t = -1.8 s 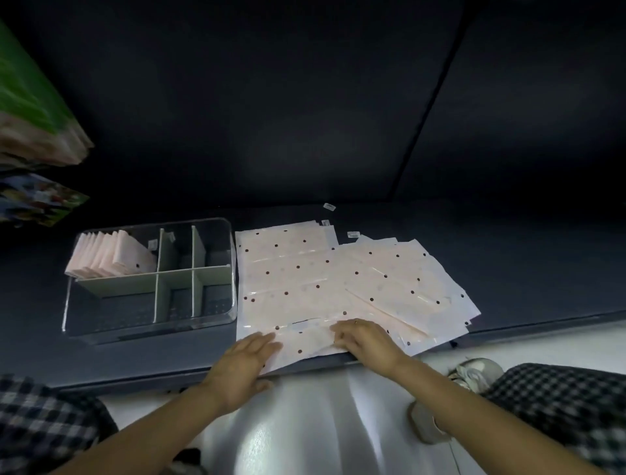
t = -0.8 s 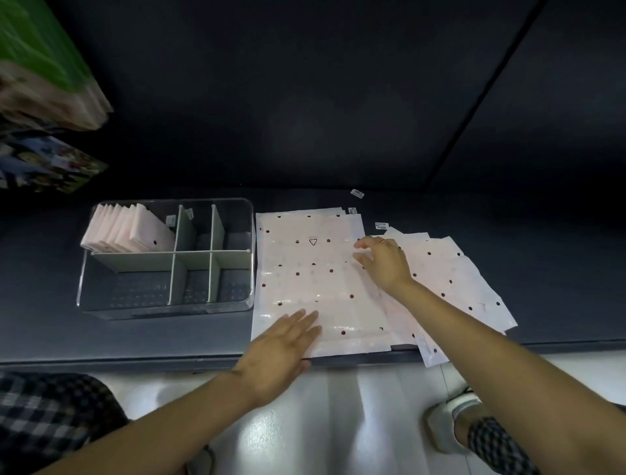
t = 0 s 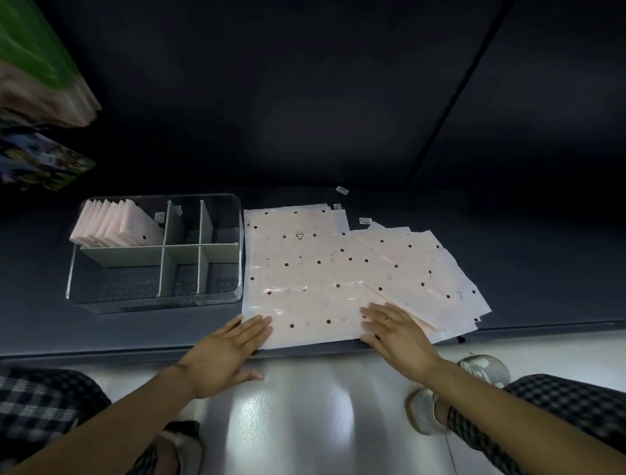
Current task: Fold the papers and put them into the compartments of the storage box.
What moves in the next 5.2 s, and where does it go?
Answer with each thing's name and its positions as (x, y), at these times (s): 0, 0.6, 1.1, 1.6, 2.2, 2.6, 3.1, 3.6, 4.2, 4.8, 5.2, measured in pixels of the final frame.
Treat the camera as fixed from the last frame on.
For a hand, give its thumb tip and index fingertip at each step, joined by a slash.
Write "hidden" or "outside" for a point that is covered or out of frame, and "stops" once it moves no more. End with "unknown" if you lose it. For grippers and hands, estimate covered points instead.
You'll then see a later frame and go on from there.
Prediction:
pink polka-dot sheet: (308, 302) (308, 294) (309, 304) (304, 301) (304, 305) (322, 303) (287, 281) (246, 282) (202, 229) (157, 207) (135, 223)
left hand: (266, 365)/(261, 338) (292, 333)/(293, 303) (275, 303)/(287, 275) (309, 354)/(295, 300) (302, 344)/(298, 307) (308, 303)/(302, 315) (276, 257)/(285, 261) (221, 259)/(225, 247) (186, 243)/(190, 235) (131, 236)/(134, 218) (114, 237)/(124, 221)
right hand: (361, 332)/(365, 328) (356, 329)/(338, 320) (329, 291)/(325, 293) (287, 323)/(286, 293) (357, 322)/(334, 292) (335, 288)/(328, 277) (295, 275)/(296, 239) (255, 260)/(247, 253) (211, 200)/(209, 200) (162, 200)/(163, 204) (119, 203)/(138, 227)

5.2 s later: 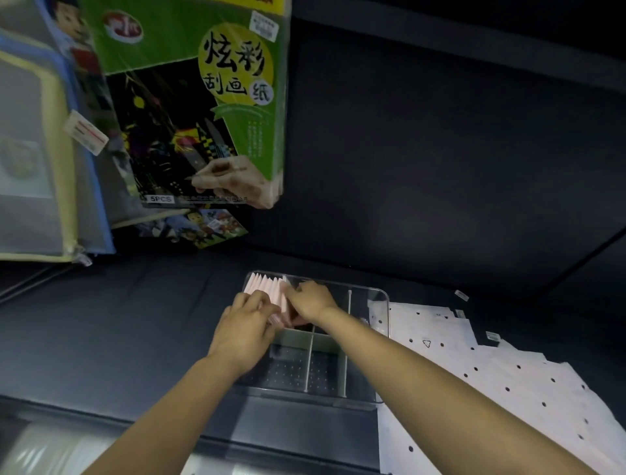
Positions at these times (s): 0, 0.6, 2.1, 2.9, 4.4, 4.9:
pink polka-dot sheet: (287, 302) (300, 307) stops
pink polka-dot sheet: hidden (447, 404) (455, 408) (488, 444) (449, 427) (449, 426)
loose pile of pink polka-dot sheets: (543, 404) (543, 404) (601, 435) (611, 439) stops
left hand: (279, 318)/(284, 300) (383, 373)/(383, 352) outside (452, 439)/(453, 444) outside/(425, 456) outside
right hand: (283, 282)/(290, 307) (412, 363)/(405, 354) (529, 462)/(515, 421) (557, 461)/(572, 471) outside/(497, 474) outside

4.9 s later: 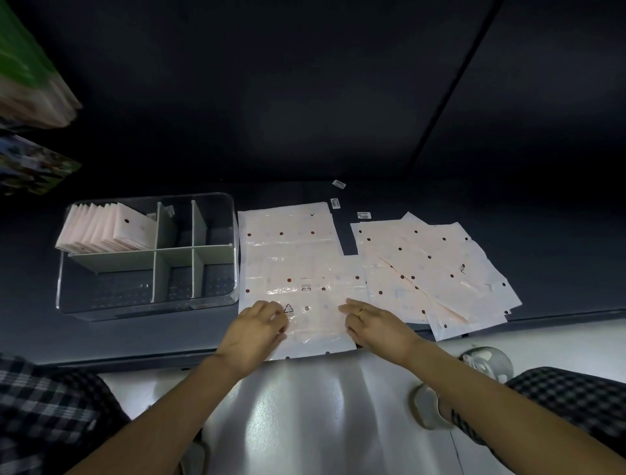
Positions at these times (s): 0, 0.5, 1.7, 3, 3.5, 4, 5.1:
pink polka-dot sheet: (306, 299) (306, 299) (305, 301) (314, 319) (296, 311) (295, 307) (268, 286)
left hand: (277, 352)/(277, 340) (284, 331)/(284, 323) (285, 311)/(278, 280) (309, 333)/(307, 314) (288, 330)/(283, 327) (304, 351)/(301, 313) (247, 275)/(251, 273)
right hand: (357, 331)/(356, 327) (368, 352)/(358, 338) (330, 285)/(330, 286) (343, 343)/(336, 334) (318, 314)/(317, 301) (308, 304)/(314, 298) (292, 269)/(291, 289)

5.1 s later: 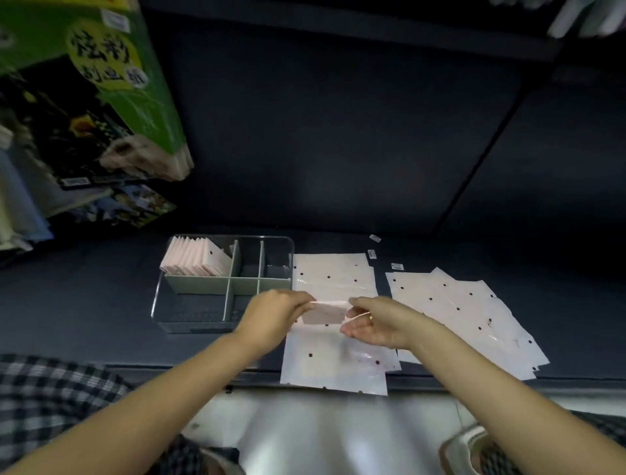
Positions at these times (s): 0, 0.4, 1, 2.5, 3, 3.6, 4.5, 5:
pink polka-dot sheet: (328, 312) (253, 308) (231, 240) (228, 255) stops
pink polka-dot sheet: (335, 292) (335, 292) (335, 292) (335, 292) (339, 318) (352, 319) (344, 324) (343, 323)
left hand: (316, 300)/(315, 300) (252, 285)/(246, 287) (207, 262)/(212, 248) (293, 319)/(296, 306) (317, 377)/(321, 375) (342, 322)/(349, 304) (320, 371)/(305, 361) (322, 368)/(324, 345)
right hand: (347, 300)/(346, 317) (256, 292)/(272, 306) (240, 229)/(238, 237) (318, 318)/(319, 304) (381, 377)/(368, 372) (374, 290)/(374, 293) (391, 363)/(393, 352) (389, 355)/(377, 338)

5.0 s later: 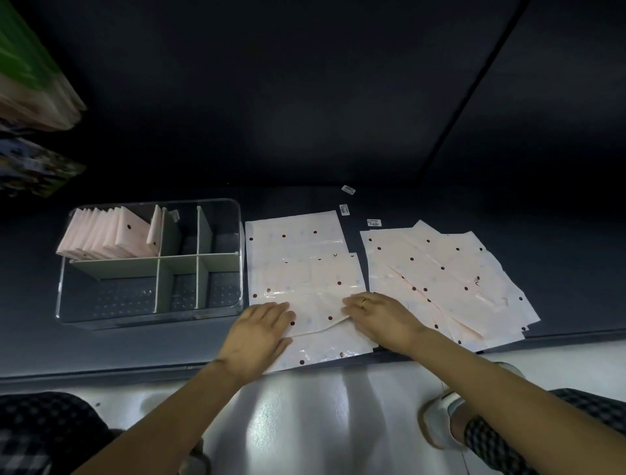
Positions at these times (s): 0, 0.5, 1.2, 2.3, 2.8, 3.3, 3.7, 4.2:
pink polka-dot sheet: (311, 295) (321, 306) (312, 314) (315, 351) (304, 327) (300, 322) (299, 316) (301, 326)
left hand: (285, 353)/(287, 327) (281, 295)/(292, 270) (299, 368)/(295, 327) (293, 391)/(303, 362) (287, 358)/(290, 350) (315, 381)/(302, 332) (319, 394)/(311, 340) (316, 397)/(311, 341)
right hand: (363, 330)/(349, 313) (351, 288)/(346, 278) (337, 343)/(334, 304) (337, 359)/(337, 365) (323, 343)/(319, 339) (311, 320)/(332, 326) (281, 325)/(268, 310) (282, 312)/(274, 284)

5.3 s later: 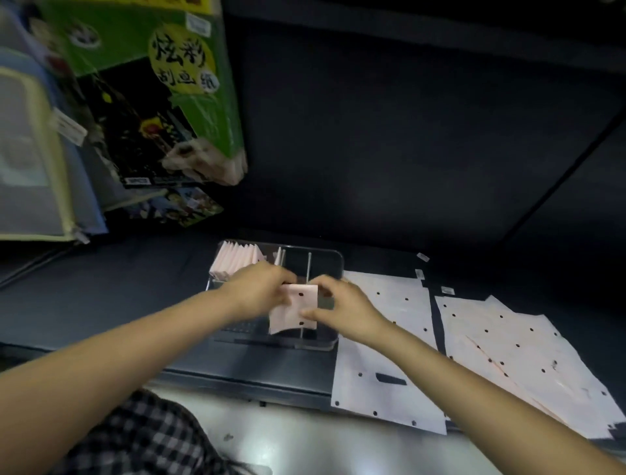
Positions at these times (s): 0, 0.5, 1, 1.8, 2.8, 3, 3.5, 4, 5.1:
pink polka-dot sheet: (279, 257) (279, 257) (261, 260) hidden hidden hidden hidden hidden hidden
pink polka-dot sheet: (294, 308) (307, 269) (276, 256) (272, 259) (270, 267) stops
pink polka-dot sheet: (386, 348) (386, 348) (386, 348) (386, 348) (392, 351) (400, 353) (394, 341) (392, 339) (388, 338)
left hand: (287, 296)/(282, 299) (278, 274)/(282, 261) (257, 268)/(257, 271) (268, 265)/(267, 256) (364, 394)/(367, 400) (376, 351)/(383, 356) (390, 374)/(394, 351) (386, 415)/(373, 381) (379, 374)/(377, 354)
right hand: (299, 311)/(302, 289) (315, 258)/(321, 258) (277, 250)/(284, 250) (271, 253)/(277, 271) (444, 402)/(441, 408) (450, 358)/(447, 363) (425, 312)/(422, 313) (394, 379)/(391, 352) (458, 394)/(442, 381)

